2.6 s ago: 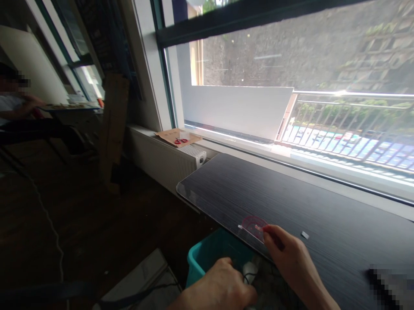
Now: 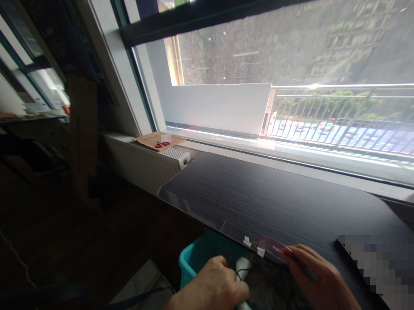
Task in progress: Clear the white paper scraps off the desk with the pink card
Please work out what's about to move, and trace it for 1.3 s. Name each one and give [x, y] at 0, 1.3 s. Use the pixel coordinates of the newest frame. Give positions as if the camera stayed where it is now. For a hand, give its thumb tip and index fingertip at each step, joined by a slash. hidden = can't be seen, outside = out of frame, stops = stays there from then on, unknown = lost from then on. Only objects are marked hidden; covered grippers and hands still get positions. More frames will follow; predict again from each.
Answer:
translucent pink card: [270, 248] [262, 243]
right hand: [286, 259]/[281, 259] [278, 251]/[273, 251]

